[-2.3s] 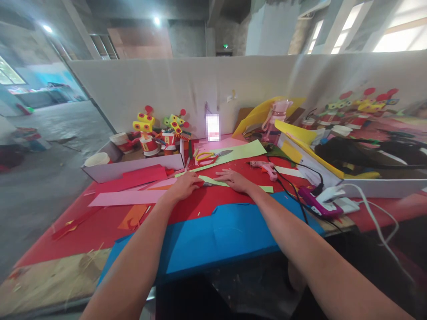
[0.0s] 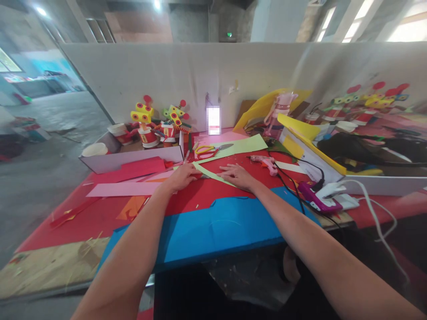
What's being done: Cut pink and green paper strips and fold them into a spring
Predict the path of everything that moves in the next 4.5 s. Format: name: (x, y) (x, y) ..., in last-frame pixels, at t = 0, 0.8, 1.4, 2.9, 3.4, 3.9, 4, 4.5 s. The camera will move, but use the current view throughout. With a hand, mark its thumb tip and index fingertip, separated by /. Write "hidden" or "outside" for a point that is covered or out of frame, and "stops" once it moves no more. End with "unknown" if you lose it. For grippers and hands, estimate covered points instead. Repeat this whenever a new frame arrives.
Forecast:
red-handled scissors: (201, 177) (203, 177) (206, 178) (208, 179) (212, 179) (215, 179) (216, 179) (219, 181)
left hand: (197, 178)/(205, 175) (198, 178)/(205, 177) (201, 179)/(208, 178) (206, 180)/(214, 178) (206, 180)/(214, 178) (210, 180)/(217, 178) (211, 180)/(218, 179) (216, 182)/(223, 181)

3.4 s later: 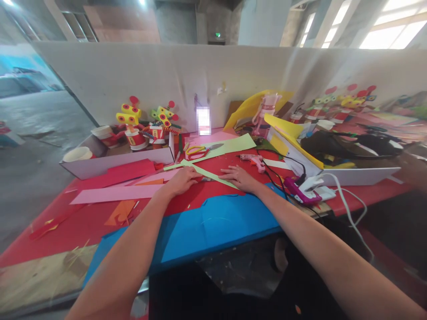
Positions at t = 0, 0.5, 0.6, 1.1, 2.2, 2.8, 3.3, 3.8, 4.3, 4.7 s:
wide light green paper strip: (210, 175) (211, 175) (211, 175) (212, 175) (218, 178) (216, 176) stops
red-handled scissors: (203, 180) (211, 179) (212, 179) (218, 180) (227, 185) (224, 182) (222, 184) (221, 185) (226, 184) (228, 186)
left hand: (197, 181)/(204, 179) (201, 180)/(208, 179) (202, 180)/(209, 179) (207, 182)/(213, 182) (220, 186)/(224, 188) (216, 185)/(222, 184) (217, 186)/(222, 185) (216, 186)/(222, 185) (219, 187)/(224, 187) (219, 188)/(226, 187)

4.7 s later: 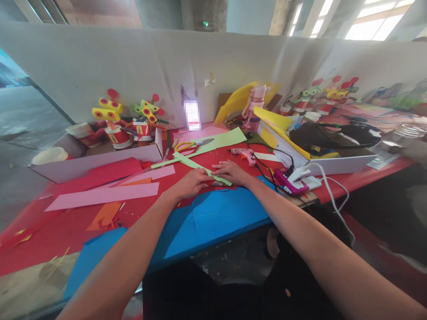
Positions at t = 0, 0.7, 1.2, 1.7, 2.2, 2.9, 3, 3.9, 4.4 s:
wide light green paper strip: (206, 171) (204, 170) (189, 164) (190, 166) (191, 183) (190, 203) (191, 205) (202, 201) (201, 196)
red-handled scissors: (211, 182) (194, 175) (93, 185) (122, 174) stops
left hand: (210, 184)/(217, 183) (194, 176)/(202, 174) (159, 169)/(165, 161) unknown
right hand: (216, 176)/(210, 174) (217, 176)/(211, 174) (194, 175)/(193, 162) (195, 165)/(187, 163) (203, 148)/(193, 152) (194, 162)/(193, 165) (195, 162)/(195, 167) (204, 152)/(205, 160) (202, 152)/(205, 157)

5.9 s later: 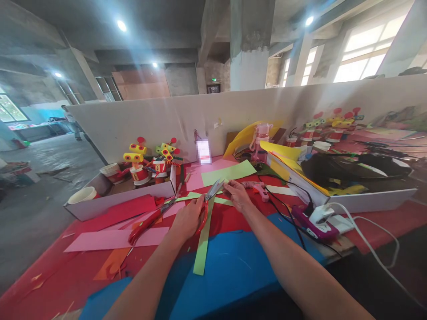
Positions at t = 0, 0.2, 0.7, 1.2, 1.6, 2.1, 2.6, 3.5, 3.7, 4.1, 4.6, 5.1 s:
wide light green paper strip: (204, 233) (204, 236) (204, 237) (204, 237) (204, 237) (204, 236) (204, 237) (205, 223) (208, 230) (208, 230) (210, 229) (222, 246)
yellow-handled scissors: (209, 196) (208, 196) (210, 196) (210, 196) (210, 196) (210, 196) (210, 196) (194, 196) (189, 197) (187, 196) (195, 188) (190, 190)
left hand: (202, 208)/(204, 196) (203, 208)/(204, 196) (202, 208)/(205, 196) (201, 209)/(206, 196) (203, 208)/(206, 196) (202, 209)/(207, 198) (204, 210)/(207, 200) (191, 207)/(191, 198) (187, 207)/(187, 201) (183, 206)/(184, 199) (192, 192)/(193, 189) (208, 199)/(200, 202)
right hand: (223, 184)/(225, 187) (222, 184)/(224, 186) (222, 185)/(224, 185) (222, 185)/(225, 186) (222, 185)/(225, 186) (222, 185)/(225, 185) (222, 185)/(225, 185) (224, 182)/(227, 188) (220, 188)/(223, 189) (221, 186)/(224, 189) (217, 192)/(221, 191) (204, 214)/(202, 213)

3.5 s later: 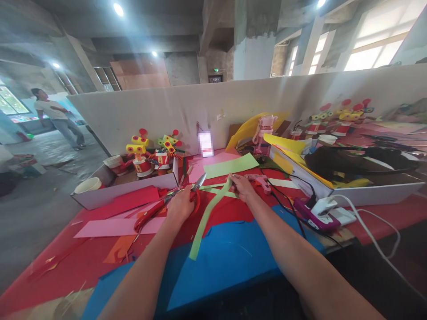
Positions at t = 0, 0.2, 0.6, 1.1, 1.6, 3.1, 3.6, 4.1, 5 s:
wide light green paper strip: (207, 213) (210, 220) (210, 220) (212, 219) (224, 234) (231, 246) (222, 247) (222, 245) (239, 228)
narrow light green paper strip: (228, 194) (228, 194) (228, 194) (228, 194) (228, 194) (222, 193) (224, 180) (214, 193) hidden
left hand: (193, 198)/(193, 189) (189, 198)/(189, 192) (185, 197)/(187, 191) (194, 184)/(195, 181) (210, 190)/(202, 193) (205, 198)/(199, 201) (206, 201)/(199, 203) (206, 200)/(200, 203) (201, 194)/(202, 189)
right hand: (226, 174)/(229, 181) (222, 179)/(225, 181) (223, 178)/(226, 180) (219, 184)/(223, 183) (207, 204)/(205, 204) (235, 199)/(231, 195) (210, 169)/(204, 165) (214, 189)/(206, 183) (206, 193)/(208, 200)

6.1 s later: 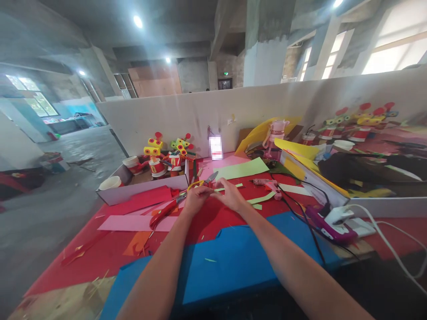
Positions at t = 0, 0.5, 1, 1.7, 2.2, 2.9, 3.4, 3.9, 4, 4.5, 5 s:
left hand: (212, 193)/(214, 193) (215, 192)/(216, 192) (213, 192)/(214, 191) (214, 192)/(213, 194) (218, 192)/(215, 190) (217, 194)/(216, 197) (216, 192)/(214, 187) (217, 191)/(215, 194) (217, 191)/(215, 194) (218, 191)/(217, 194) (209, 185)/(207, 187)
right hand: (212, 193)/(217, 188) (215, 196)/(221, 194) (217, 192)/(221, 195) (216, 194)/(221, 197) (216, 191)/(221, 193) (216, 194)/(219, 197) (218, 191)/(221, 194) stops

